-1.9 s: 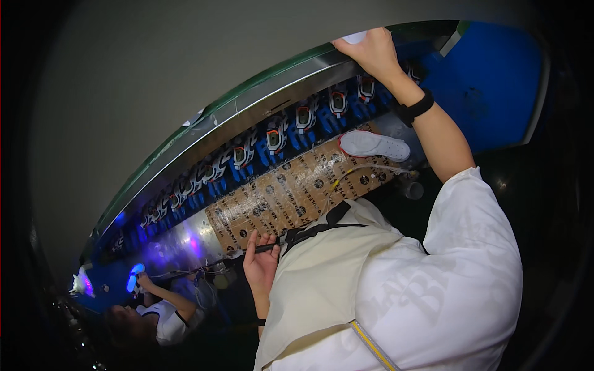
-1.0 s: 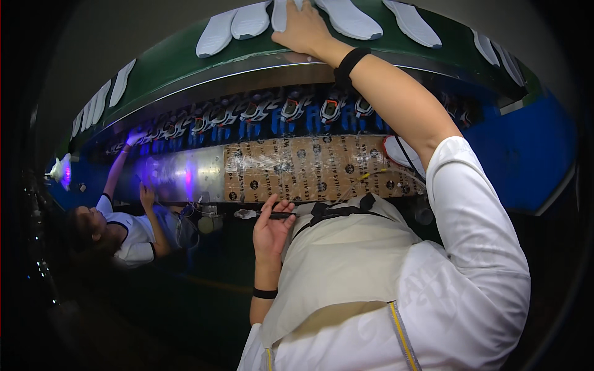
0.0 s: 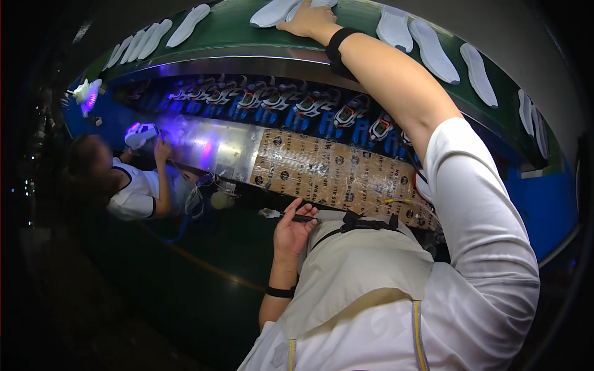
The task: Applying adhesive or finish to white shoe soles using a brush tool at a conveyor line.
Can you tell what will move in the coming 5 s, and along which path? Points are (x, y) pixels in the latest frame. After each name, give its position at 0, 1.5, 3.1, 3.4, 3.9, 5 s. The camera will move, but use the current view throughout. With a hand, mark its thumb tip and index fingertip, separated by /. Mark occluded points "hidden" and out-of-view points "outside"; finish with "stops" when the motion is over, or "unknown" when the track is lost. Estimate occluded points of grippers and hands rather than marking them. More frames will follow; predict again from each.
black-handled glue brush with tube: (293, 217) (378, 159) (319, 140) (297, 115) (274, 137) (272, 155)
white shoe sole: (314, 6) (325, 25) stops
white shoe sole: hidden hidden (265, 169) (276, 153) (265, 145) (215, 115)
left hand: (291, 207)/(300, 199) (356, 159)/(367, 167) (234, 139)/(270, 136) (239, 125)/(279, 114) (224, 120)/(261, 107) (172, 96)/(227, 81)
right hand: (285, 26)/(309, 1) (388, 168)/(378, 152) (320, 138)/(314, 135) (286, 116)/(284, 111) (272, 144)/(260, 129) (263, 175)/(249, 159)

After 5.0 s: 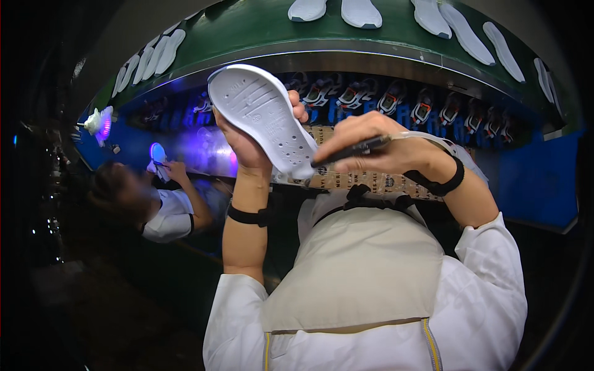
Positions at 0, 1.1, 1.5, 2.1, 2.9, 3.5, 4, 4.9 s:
black-handled glue brush with tube: (345, 153) (362, 146) (352, 152) (356, 134) (327, 165) (334, 175) (346, 161) (369, 157)
white shoe sole: (265, 119) (322, 124) (289, 130) (323, 157) (304, 118) (262, 106) (296, 91) (249, 56)
left hand: (207, 105)/(273, 80) (332, 71)/(335, 109) (270, 92)/(305, 104) (311, 156)/(333, 152) (288, 128)/(315, 111) (241, 114)/(274, 90) (259, 93)/(306, 81) (215, 62)/(255, 37)
right hand: (339, 175)/(320, 161) (364, 160)/(345, 148) (354, 164)/(338, 153) (347, 137)/(347, 135) (323, 172)/(310, 162) (330, 186)/(314, 174) (342, 171)/(320, 159) (362, 171)/(352, 151)

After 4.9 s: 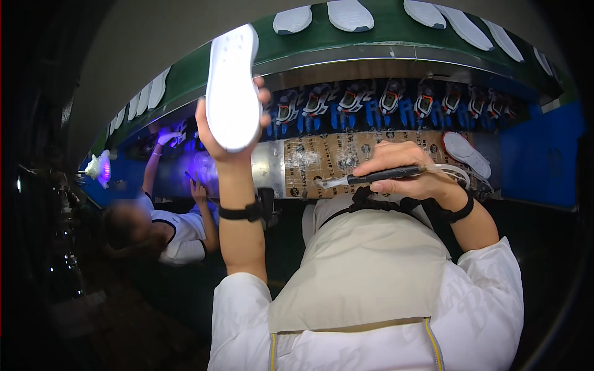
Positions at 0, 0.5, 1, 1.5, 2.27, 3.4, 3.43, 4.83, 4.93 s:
black-handled glue brush with tube: (376, 176) (374, 166) (368, 153) (363, 130) (311, 141) (323, 168) (326, 168) (335, 140) (336, 142)
white shoe sole: (233, 88) (250, 40) stops
white shoe sole: hidden hidden (157, 104) (294, 185) (297, 164) (278, 119) (281, 117) (286, 175) (299, 183)
left hand: (199, 99)/(235, 64) (175, 87)/(175, 86) (150, 108)/(152, 113) (249, 156)/(261, 146) (254, 150)/(282, 127) (235, 86)/(290, 81) (242, 83)/(294, 82) (248, 171)/(278, 164) (271, 177)/(300, 176)
right hand: (370, 191)/(358, 173) (373, 180)/(361, 162) (366, 162)/(357, 146) (362, 133)/(354, 124) (305, 155)/(291, 141) (331, 174)/(307, 168) (334, 175)/(310, 171) (334, 147)/(327, 140) (333, 148)/(328, 142)

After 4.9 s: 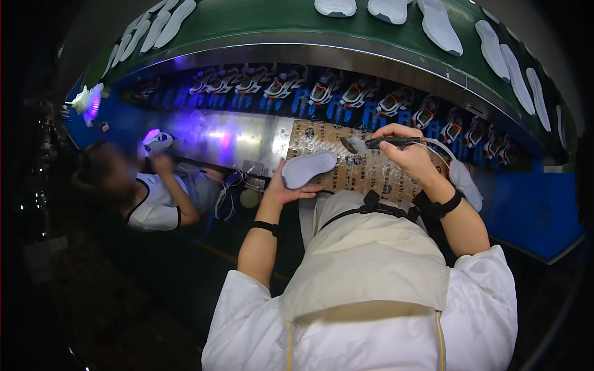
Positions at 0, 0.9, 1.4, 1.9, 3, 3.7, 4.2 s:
black-handled glue brush with tube: (385, 142) (362, 146) (361, 122) (349, 135) (366, 170) (385, 176) (382, 163)
white shoe sole: (309, 169) (341, 134) (334, 134) (317, 125) (322, 96) (274, 54) hidden
left hand: (282, 155)/(311, 162) (314, 137)/(346, 130) (311, 139)/(346, 128) (292, 134)/(321, 114) (273, 103)/(336, 96) (232, 57)/(283, 39) (211, 28)/(217, 28)
right hand: (382, 146)/(376, 139) (356, 147)/(355, 138) (351, 123)/(348, 108) (339, 148)/(331, 131) (362, 194)/(345, 180) (376, 193)/(365, 174) (377, 176)/(367, 158)

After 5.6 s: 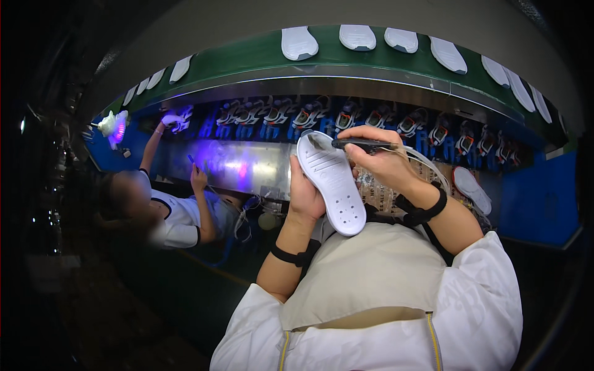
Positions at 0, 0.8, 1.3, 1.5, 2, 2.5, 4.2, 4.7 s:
black-handled glue brush with tube: (355, 144) (352, 198) (375, 190) (373, 170) (376, 162) (378, 168) (334, 157) (326, 184)
white shoe sole: (331, 183) (313, 151) (309, 126) (322, 113) (346, 133) (308, 136) (320, 152) (305, 137)
left hand: (288, 156)/(330, 142) (269, 128)/(301, 106) (246, 101)/(297, 74) (272, 75)/(330, 71) (357, 84)/(371, 113) (285, 100)/(322, 110) (293, 158)/(319, 141) (282, 156)/(310, 133)
right hand: (349, 151)/(340, 141) (350, 208)/(333, 196) (369, 205)/(352, 194) (367, 183)/(352, 169) (375, 177)/(358, 163) (374, 180)/(362, 169) (325, 160)/(317, 144) (322, 193)/(310, 185)

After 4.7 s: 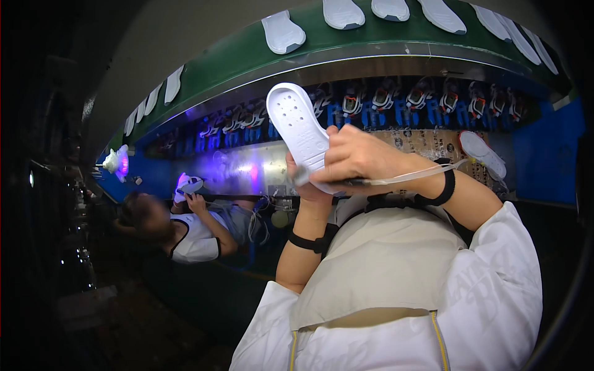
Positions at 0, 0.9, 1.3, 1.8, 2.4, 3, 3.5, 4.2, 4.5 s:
black-handled glue brush with tube: (336, 180) (358, 189) (354, 178) (356, 164) (362, 148) (371, 117) (325, 125) (316, 145) (312, 154)
white shoe sole: (303, 134) (297, 118) (305, 130) (229, 78) (231, 68) (234, 59) stops
white shoe sole: hidden hidden hidden hidden hidden (227, 125) (312, 168) (295, 155) (269, 147)
left hand: (286, 156)/(309, 127) (272, 125)/(313, 103) (280, 124)/(317, 116) (206, 81)/(234, 54) (169, 88)/(169, 89) (190, 135)/(188, 128) (271, 154)/(315, 137) (255, 143)/(279, 118) (231, 138)/(270, 119)
right hand: (334, 190)/(319, 184) (362, 208)/(337, 204) (355, 193)/(334, 189) (351, 179)/(336, 165) (360, 160)/(349, 146) (366, 122)/(358, 114) (319, 132)/(311, 126) (314, 167)/(299, 155) (312, 169)/(297, 157)

